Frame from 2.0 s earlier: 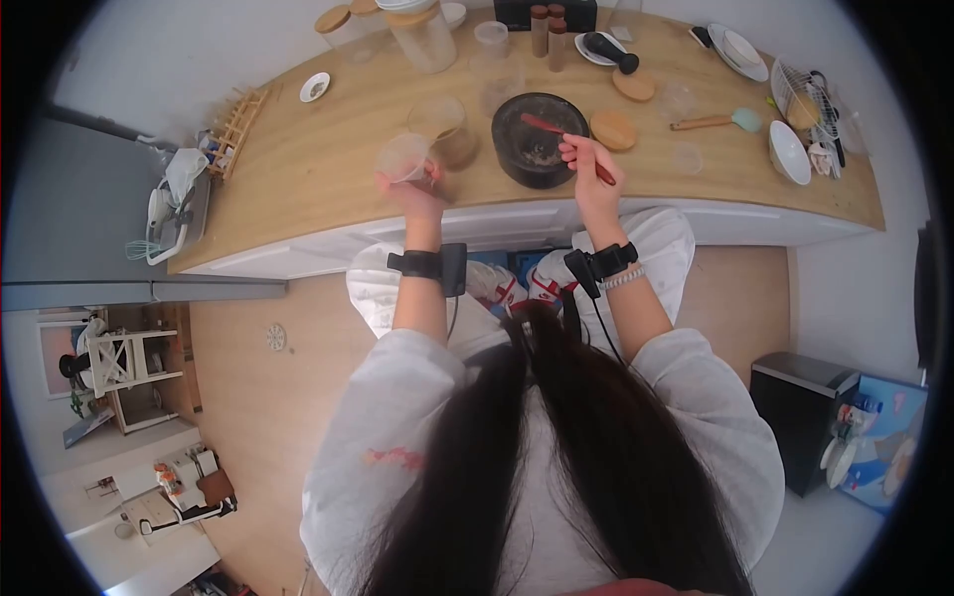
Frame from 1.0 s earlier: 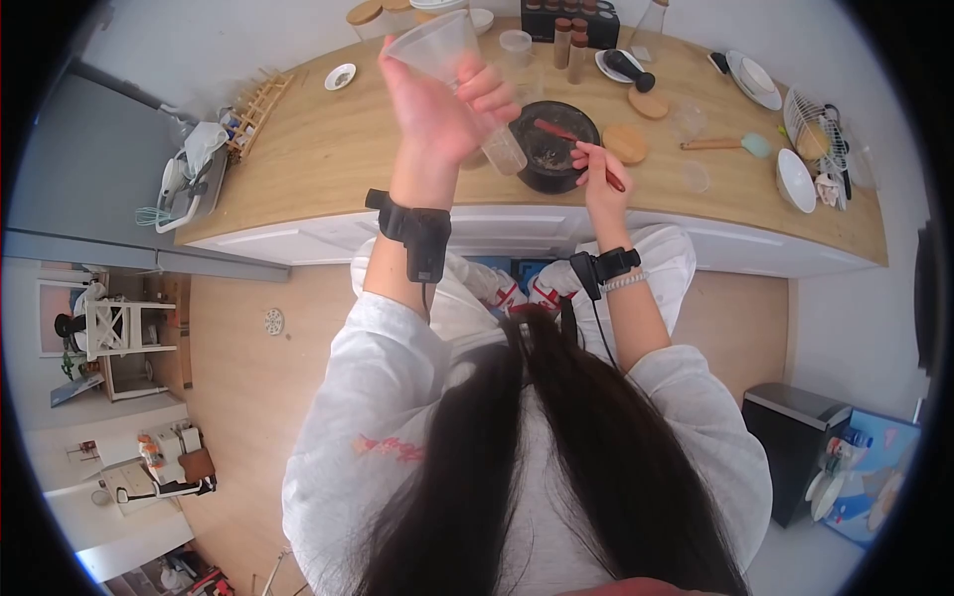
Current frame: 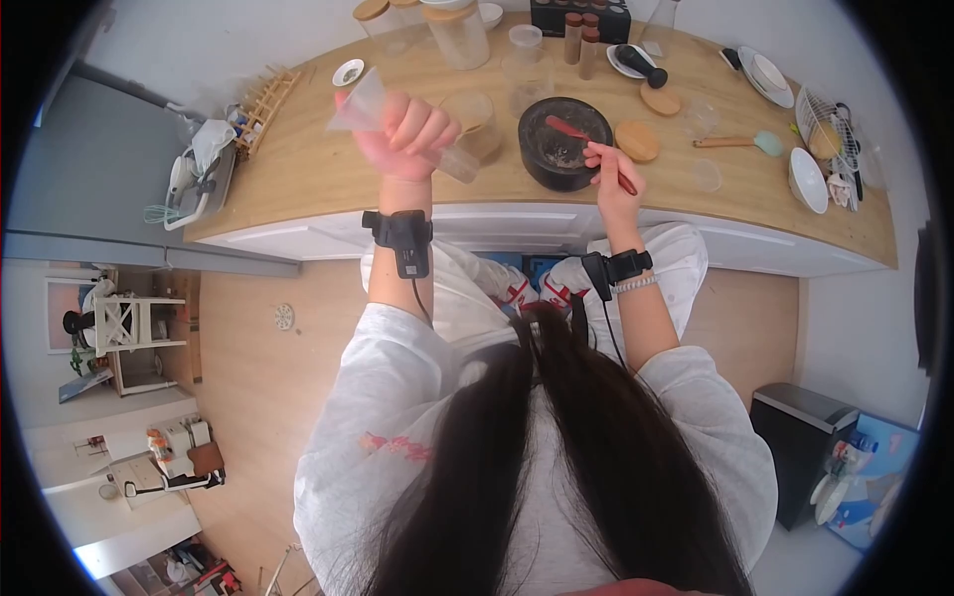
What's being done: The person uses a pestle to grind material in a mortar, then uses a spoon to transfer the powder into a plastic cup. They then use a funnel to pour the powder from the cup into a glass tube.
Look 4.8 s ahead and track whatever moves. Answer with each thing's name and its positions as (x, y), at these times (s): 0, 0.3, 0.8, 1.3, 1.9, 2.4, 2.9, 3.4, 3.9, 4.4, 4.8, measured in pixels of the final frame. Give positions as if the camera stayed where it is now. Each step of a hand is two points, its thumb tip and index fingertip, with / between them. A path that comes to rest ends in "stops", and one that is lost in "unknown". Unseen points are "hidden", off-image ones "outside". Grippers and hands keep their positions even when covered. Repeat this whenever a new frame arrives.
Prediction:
clear plastic funnel: (361, 104) (398, 102) (425, 154) stops
glass spice tube: (453, 164) (431, 161) (459, 186) (440, 185) hidden hidden hidden hidden hidden hidden hidden
red-brown wooden spoon: (587, 145) (586, 144) (587, 144) (593, 140) (534, 43) (534, 65) (526, 67) (543, 59) (583, 54) (588, 128) (574, 136)
left hand: (346, 93)/(385, 134) (345, 93)/(416, 129) (384, 160)/(448, 165) (386, 164)/(433, 152) (392, 171)/(431, 153) (393, 171)/(429, 150) (395, 171)/(430, 148) (394, 170)/(434, 150) stops
right hand: (607, 151)/(593, 147) (607, 152)/(592, 147) (608, 154)/(593, 149) (626, 141)/(603, 141) (538, 20)/(539, 37) (521, 46)/(537, 51) (516, 49)/(531, 55) (551, 32)/(555, 45) (615, 32)/(609, 44) (607, 110)/(606, 114) (588, 131)/(589, 130)

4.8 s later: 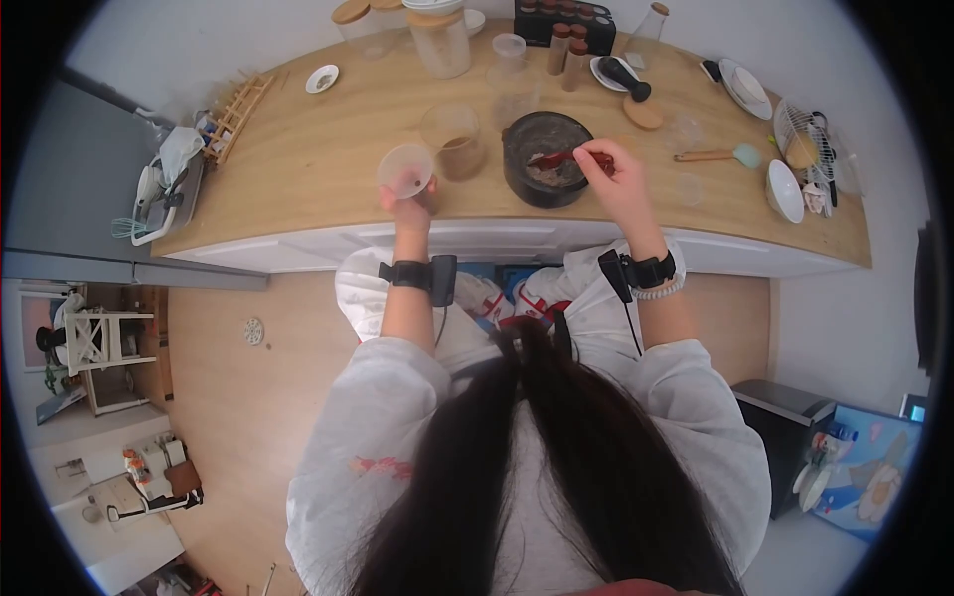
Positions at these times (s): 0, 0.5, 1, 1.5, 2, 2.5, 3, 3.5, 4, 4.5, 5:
clear plastic funnel: (405, 171) (405, 174) (433, 176) (476, 182) (475, 183) (450, 181) (423, 176) stops
red-brown wooden spoon: (566, 156) (557, 167) (573, 155) (583, 158) (520, 190) (579, 83) (504, 88) (529, 77) (539, 71) (510, 87) (524, 76)
left hand: (372, 185)/(418, 170) (375, 190)/(417, 167) (403, 192)/(432, 173) (467, 195)/(470, 187) (460, 196)/(471, 189) (426, 194)/(453, 183) (392, 194)/(424, 174) (391, 194)/(426, 172) (396, 193)/(428, 173) stops
right hand: (581, 153)/(581, 151) (566, 181)/(572, 176) (595, 137)/(590, 147) (627, 144)/(613, 154) (546, 197)/(543, 186) (606, 84)/(601, 80) (497, 74)/(508, 77) (538, 48)/(542, 62) (563, 42)/(560, 54) (506, 64)/(515, 73) (543, 46)/(541, 61)

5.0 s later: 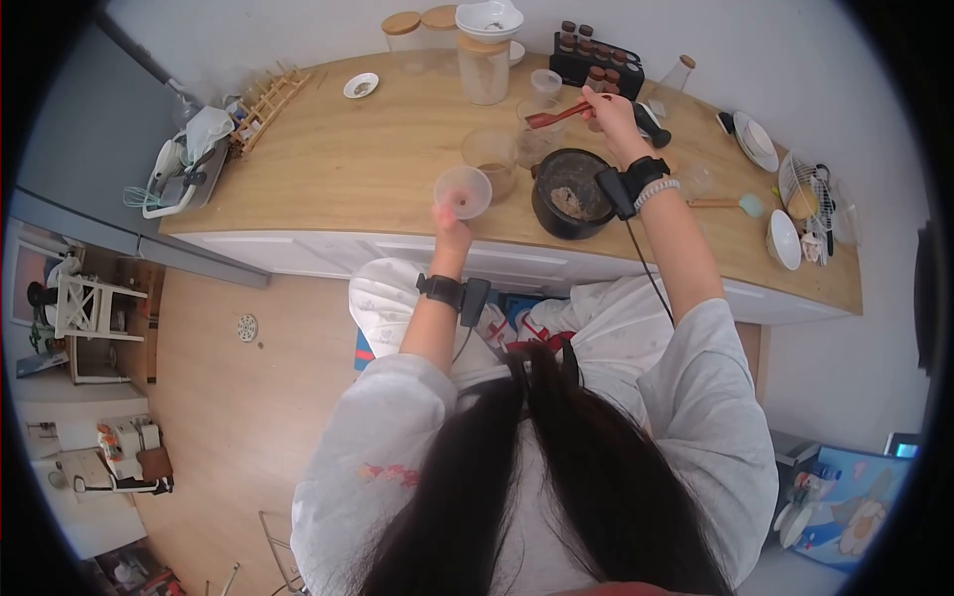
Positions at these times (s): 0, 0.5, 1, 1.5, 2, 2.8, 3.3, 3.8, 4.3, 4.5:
clear plastic funnel: (462, 192) (467, 192) (474, 195) (468, 194) (445, 189) (440, 191) (449, 199) (432, 170) (419, 172) (428, 176)
glass spice tube: hidden hidden hidden hidden (464, 228) hidden hidden (468, 224) (481, 239) (485, 245)
red-brown wooden spoon: (563, 113) (596, 109) (560, 161) (536, 173) (584, 154) stops
left hand: (441, 205)/(468, 196) (445, 204)/(471, 197) (450, 205)/(475, 197) (440, 201)/(468, 184) (414, 198)/(461, 196) (420, 201)/(443, 189) (423, 223)/(446, 188) (386, 171)/(456, 192) (386, 164)/(435, 203) (394, 163)/(443, 206)
right hand: (585, 88)/(581, 101) (632, 93)/(620, 102) (601, 136)/(585, 148) (573, 179)/(563, 171) (628, 169)/(617, 162) stops

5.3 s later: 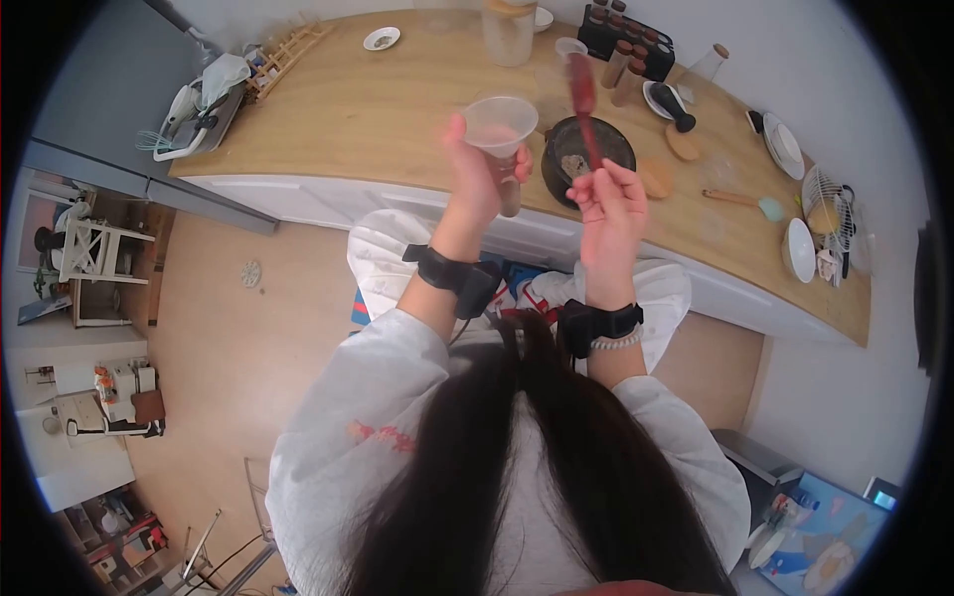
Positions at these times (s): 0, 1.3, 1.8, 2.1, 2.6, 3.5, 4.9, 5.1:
clear plastic funnel: (499, 125) (538, 167) (525, 174) (537, 183) (540, 184) (549, 189) stops
red-brown wooden spoon: (586, 119) (627, 131) (596, 147) (601, 145) (567, 164) (628, 186) (607, 195) (616, 190)
left hand: (448, 112)/(518, 147) (478, 166)/(551, 162) (466, 174)/(541, 167) (487, 188)/(547, 193) (490, 187)/(554, 185) (511, 201)/(554, 198) (504, 194)/(569, 181) (495, 186)/(567, 185)
right hand: (607, 175)/(605, 164) (594, 184)/(584, 183) (598, 195)/(585, 196) (606, 193)/(586, 191) (619, 192)/(599, 204) (622, 182)/(612, 233) (626, 185)/(621, 226) (627, 188)/(620, 228)

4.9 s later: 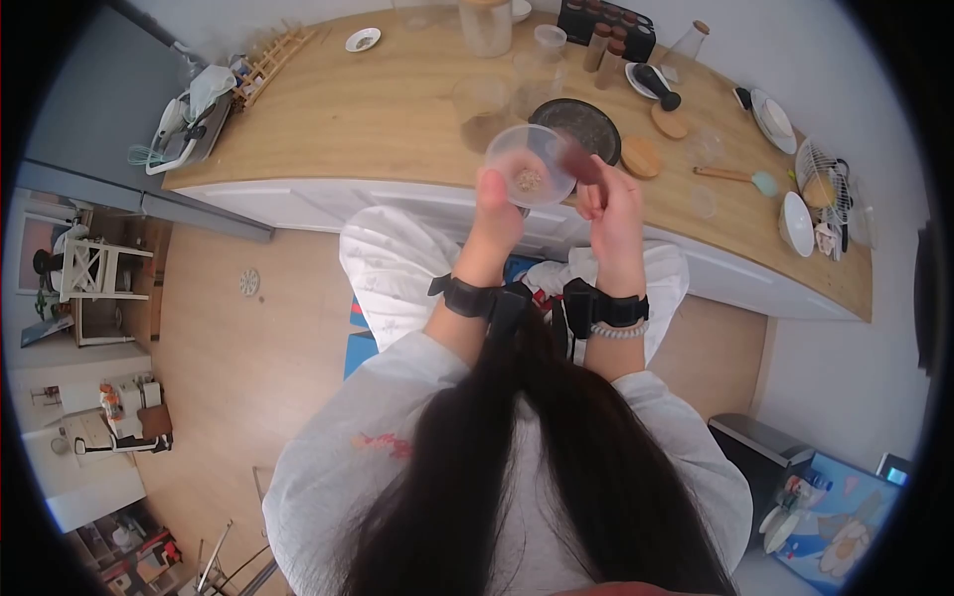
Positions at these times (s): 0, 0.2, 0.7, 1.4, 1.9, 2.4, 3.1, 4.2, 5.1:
clear plastic funnel: (531, 165) (527, 163) (523, 161) (526, 162) (532, 168) (525, 164) (516, 157) (509, 158) (534, 178)
red-brown wooden spoon: (587, 168) (596, 162) (584, 164) (608, 161) (624, 166) (573, 148) (577, 143) (737, 208) (703, 173)
left hand: (475, 169)/(546, 155) (466, 162)/(545, 160) (461, 161)/(544, 171) (460, 154)/(545, 176) (478, 167)/(543, 175) (470, 162)/(543, 177) (459, 153)/(538, 167) (453, 146)/(530, 190) (491, 172)/(550, 175)
right hand: (606, 157)/(604, 199) (608, 160)/(603, 201) (601, 155)/(599, 198) (598, 152)/(593, 209) (609, 155)/(601, 218) (608, 151)/(592, 212) (608, 157)/(588, 206) (697, 191)/(670, 222) (661, 169)/(645, 211)

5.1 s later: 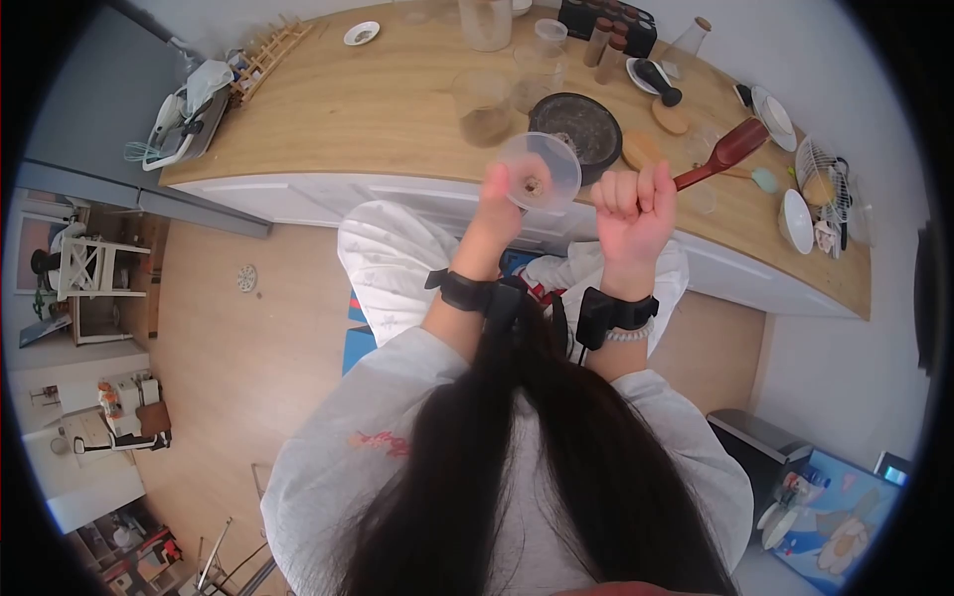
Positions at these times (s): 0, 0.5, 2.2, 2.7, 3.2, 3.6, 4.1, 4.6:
clear plastic funnel: (537, 171) (511, 152) (448, 138) (510, 152) (447, 151) (429, 116) stops
red-brown wooden spoon: (707, 168) (679, 156) hidden (650, 129) (632, 128) (616, 123) (615, 103) (550, 25)
left hand: (493, 165)/(552, 169) (459, 141)/(531, 180) (417, 131)/(468, 167) (454, 138)/(515, 161) (406, 158)/(455, 138) (393, 127)/(438, 115) (402, 130)/(442, 116) (410, 129)/(445, 122)
right hand: (665, 163)/(648, 206) (634, 158)/(625, 199) unknown

